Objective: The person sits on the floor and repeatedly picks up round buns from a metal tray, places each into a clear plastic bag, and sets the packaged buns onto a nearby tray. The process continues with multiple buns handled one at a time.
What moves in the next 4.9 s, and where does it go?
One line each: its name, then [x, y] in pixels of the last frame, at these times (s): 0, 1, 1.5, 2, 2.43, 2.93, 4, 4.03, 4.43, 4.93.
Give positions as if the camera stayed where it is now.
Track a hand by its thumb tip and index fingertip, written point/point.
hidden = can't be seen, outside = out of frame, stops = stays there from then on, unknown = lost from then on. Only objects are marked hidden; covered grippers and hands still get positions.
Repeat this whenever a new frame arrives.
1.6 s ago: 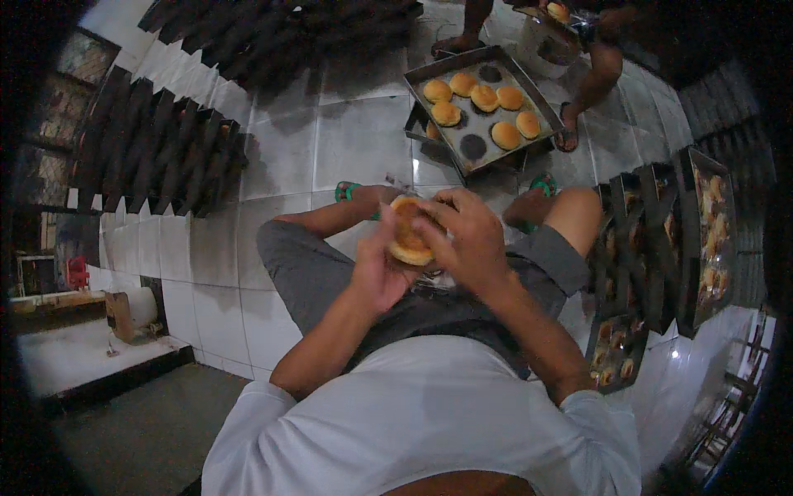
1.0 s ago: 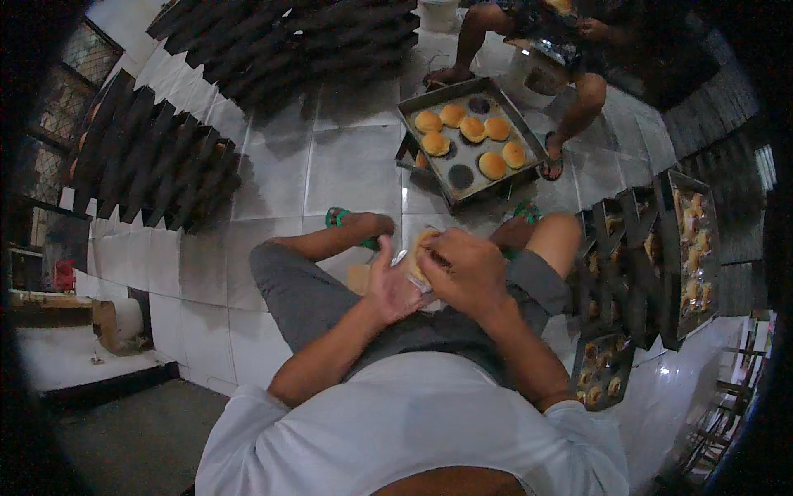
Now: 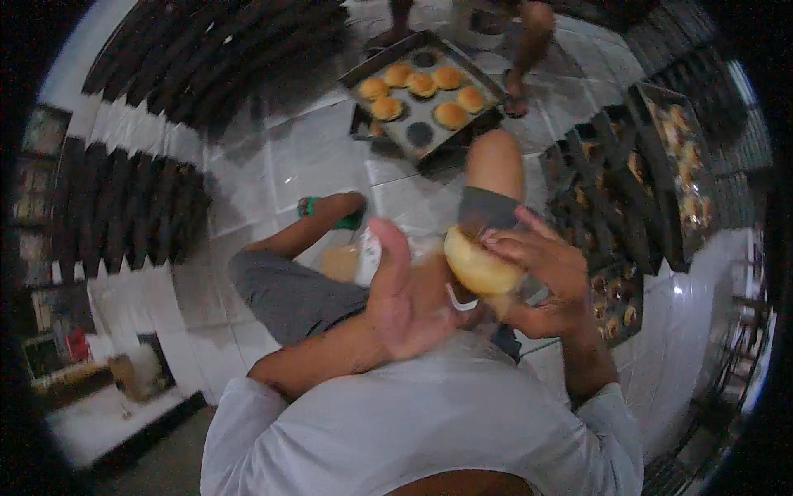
round bun in clear bag: [481, 260] [476, 248] [463, 220] [404, 122] stops
round golden bun: [450, 115] [450, 115] [450, 115] [450, 115] [450, 115] [453, 124] [384, 166] [400, 166] [385, 178] [370, 221]
clear plastic bag with logo: hidden hidden hidden [422, 259] [375, 164] [270, 250] [296, 199] [299, 200] [291, 176] [304, 181]
left hand: [392, 225]/[484, 226] [443, 264]/[441, 270] [429, 263]/[428, 245] [387, 272]/[391, 255] [347, 198]/[355, 199] [266, 253]/[269, 261] [274, 205]/[322, 193] [275, 205]/[323, 192] [287, 195]/[318, 183] [280, 188]/[320, 186]
right hand: [495, 300]/[498, 252] [518, 267]/[523, 274] [464, 240]/[474, 207] [423, 233]/[430, 228] [383, 198]/[388, 203] [446, 116]/[461, 112] [379, 201]/[403, 149] [385, 203]/[411, 150] [396, 195]/[400, 163] [357, 254]/[372, 205]

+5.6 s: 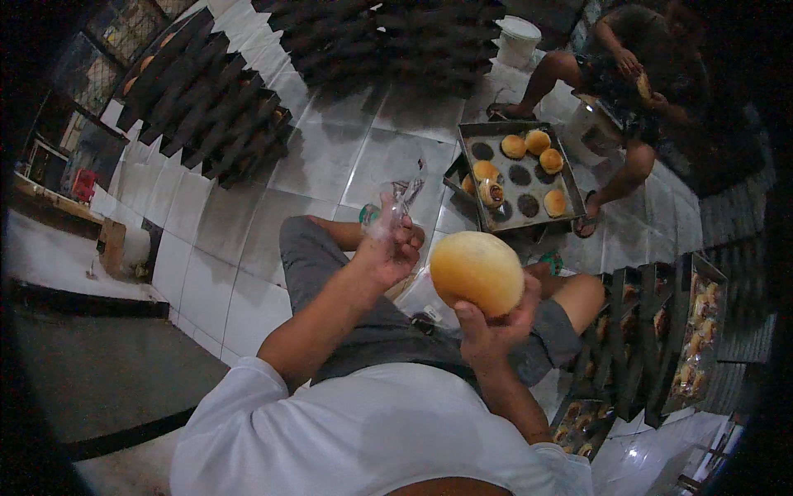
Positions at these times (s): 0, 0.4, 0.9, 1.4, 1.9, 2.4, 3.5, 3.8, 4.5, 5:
round golden bun: [477, 274] [460, 231] [489, 247] [470, 249] [429, 257] [438, 254] [479, 268] [474, 259] [508, 329] [506, 326]
clear plastic bag with logo: [399, 201] [397, 190] [420, 191] [415, 200] [408, 232] [429, 254] [468, 275] [466, 264] [506, 325] [503, 323]
left hand: [373, 192]/[402, 223] [399, 205]/[431, 207] [401, 204]/[440, 227] [415, 221]/[446, 238] [372, 226]/[404, 224] [424, 250]/[452, 252] [458, 221]/[512, 243] [460, 226]/[492, 239] [515, 299]/[512, 300] [520, 279]/[517, 281]
right hand: [460, 298]/[504, 262] [456, 243]/[460, 218] [477, 260]/[502, 239] [456, 261]/[474, 239] [437, 292]/[455, 254] [454, 262]/[464, 246] [486, 321]/[491, 313] [438, 334]/[448, 323] [547, 333]/[549, 327] [573, 312]/[565, 315]

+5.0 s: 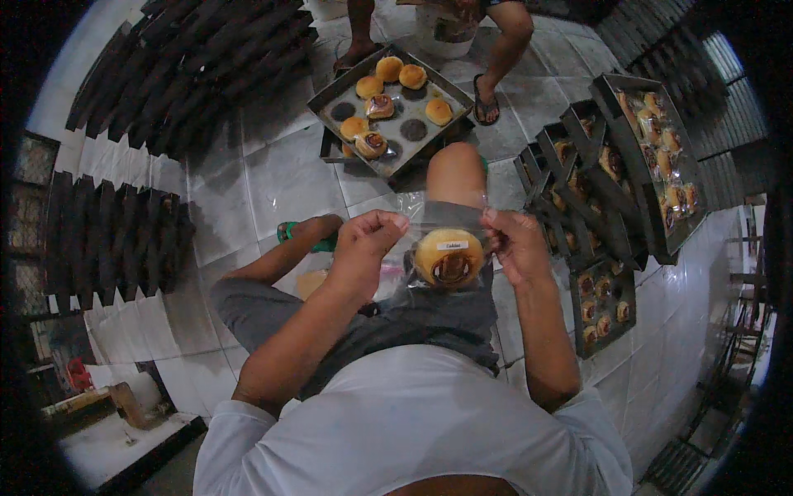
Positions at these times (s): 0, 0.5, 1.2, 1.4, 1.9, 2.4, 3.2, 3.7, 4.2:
round golden bun: [449, 258] [459, 280] [417, 118] [407, 126] stops
round golden bun: [439, 110] [439, 110] [439, 110] [439, 110] [439, 110] [439, 110] [439, 121] [299, 130] [268, 204]
clear plastic bag with logo: [449, 254] [459, 280] [417, 118] [407, 126] stops
clear plastic bag with logo: hidden hidden hidden [371, 271] [296, 209] [239, 260] [230, 311] [249, 197] [246, 193]
left hand: [405, 220]/[406, 222] [418, 298]/[411, 298] [360, 288]/[363, 270] [366, 301]/[367, 286] [303, 220]/[310, 221] [243, 263]/[246, 266] [217, 293]/[230, 297] [234, 212]/[247, 205] [277, 212]/[268, 191]
right hand: [488, 214]/[483, 221] [487, 295]/[489, 295] [421, 139]/[418, 118] [376, 230]/[376, 215] [341, 214]/[341, 219] [393, 265]/[400, 247] [430, 119]/[444, 112] [311, 126]/[320, 119] [303, 190]/[297, 179]

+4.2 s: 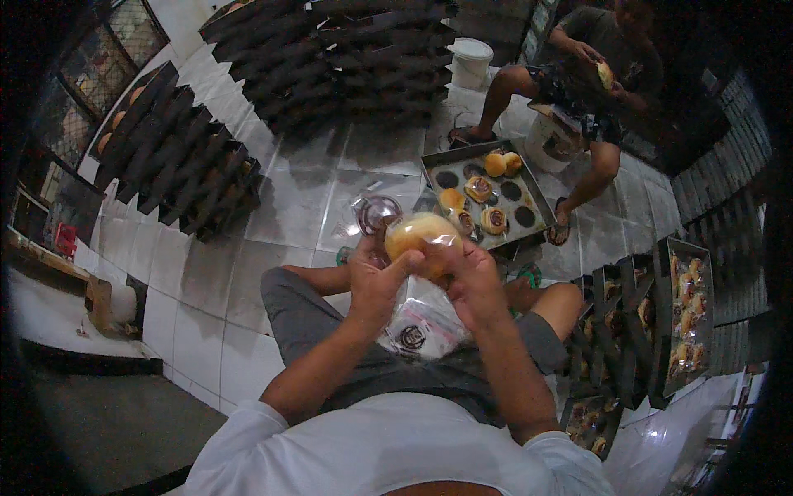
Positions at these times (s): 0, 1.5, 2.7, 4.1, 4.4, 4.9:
round golden bun: [423, 244] [444, 336] [451, 304] [480, 363] [483, 340] [525, 208]
clear plastic bag with logo: [390, 221] [442, 320] [446, 305] [479, 363] [480, 338] [525, 208]
left hand: [411, 251]/[401, 227] [422, 289]/[468, 299] [424, 279]/[480, 289] [467, 361]/[460, 360] [472, 347]/[473, 341] [407, 347]/[415, 336]
right hand: [452, 248]/[438, 234] [460, 318]/[483, 278] [487, 380]/[489, 352] [520, 376]/[520, 375] [500, 348]/[516, 326] [472, 277]/[478, 263]

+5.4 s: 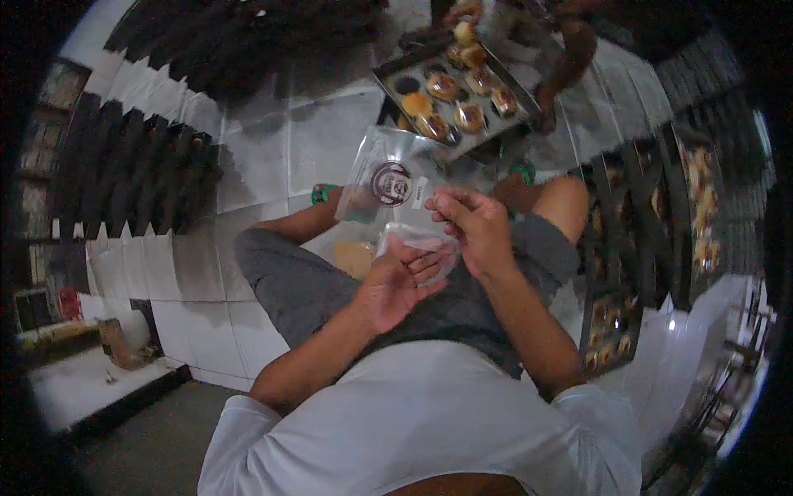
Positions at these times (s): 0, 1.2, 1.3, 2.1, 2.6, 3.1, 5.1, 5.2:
round golden bun: [416, 105] [414, 111] [408, 112] [409, 166] [386, 229] [418, 206] [488, 285] [487, 287]
clear plastic bag with logo: [393, 182] [350, 187] [352, 184] [372, 149] [381, 229] [414, 219] [486, 284] [485, 286]
left hand: [393, 238]/[409, 225] [324, 181]/[341, 187] [320, 183]/[338, 187] [356, 201]/[363, 171] [384, 256]/[398, 255] [363, 189]/[432, 192] [461, 284]/[451, 292] [460, 292]/[449, 299]
right hand: [440, 199]/[436, 196] [402, 104]/[411, 100] [392, 104]/[401, 102] [395, 202]/[396, 179] [401, 223]/[408, 208] [425, 247]/[428, 237] [525, 311]/[525, 314] [521, 312]/[520, 316]

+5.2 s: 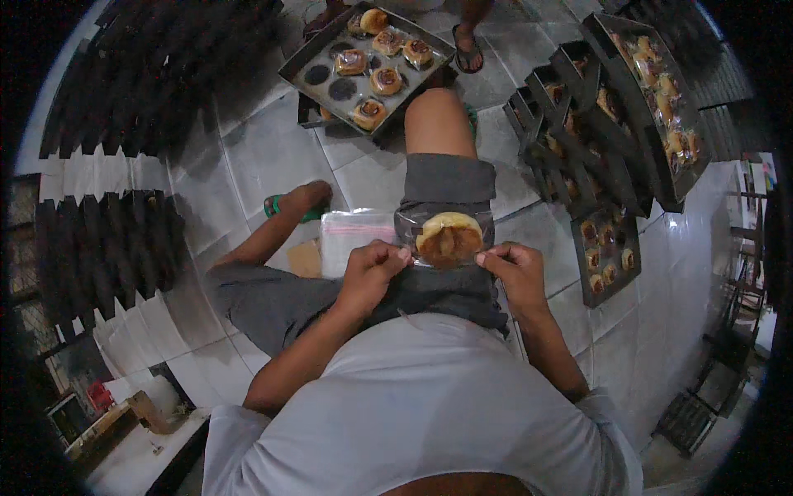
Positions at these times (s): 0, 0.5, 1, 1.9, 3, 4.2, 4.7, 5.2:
round golden bun: [449, 239] [428, 168] [339, 82] stops
round golden bun: [373, 21] [373, 21] [373, 21] [373, 21] [375, 21] [288, 227] [289, 235] [278, 218]
clear plastic bag with logo: [446, 239] [428, 168] [339, 82] stops
clear plastic bag with logo: hidden hidden [366, 225] [256, 169] [311, 167] [289, 206] [287, 215] [279, 215]
left hand: [407, 254]/[401, 265] [362, 217]/[359, 207] [362, 249]/[361, 228] [269, 177]/[277, 181] [311, 170]/[319, 182] [268, 218]/[288, 207] [268, 224]/[287, 217] [260, 213]/[274, 204]
right hand: [482, 257]/[483, 261] [413, 186]/[418, 150] [358, 140]/[360, 126] [333, 191]/[347, 190] [388, 26]/[388, 14] [373, 85]/[397, 77] [382, 122]/[383, 122] [547, 165]/[525, 146]

